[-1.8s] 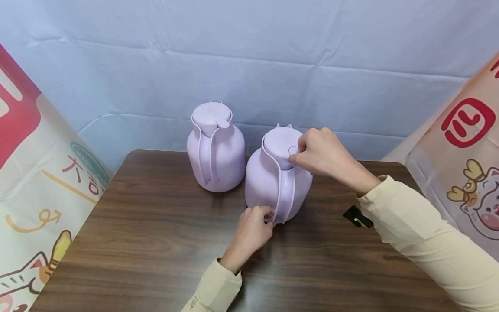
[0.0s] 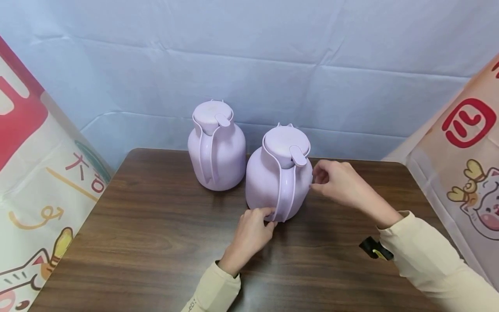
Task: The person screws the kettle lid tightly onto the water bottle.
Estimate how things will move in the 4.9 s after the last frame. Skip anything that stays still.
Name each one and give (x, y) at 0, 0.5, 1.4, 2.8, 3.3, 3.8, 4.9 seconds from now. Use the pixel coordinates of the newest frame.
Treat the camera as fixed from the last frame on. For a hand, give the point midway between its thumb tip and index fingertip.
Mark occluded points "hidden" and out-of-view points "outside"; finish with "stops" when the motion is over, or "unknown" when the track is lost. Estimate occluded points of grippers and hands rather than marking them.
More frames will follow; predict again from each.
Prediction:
lilac thermos kettle with lid: (280, 175) (280, 174) (280, 175) (279, 173) (279, 172) (277, 167) (276, 159)
left hand: (282, 215) (282, 215) (282, 216) (279, 221) (277, 218) (277, 211) (278, 199)
right hand: (318, 182) (314, 195) (305, 203) (303, 203) (302, 200) (300, 195) (298, 184)

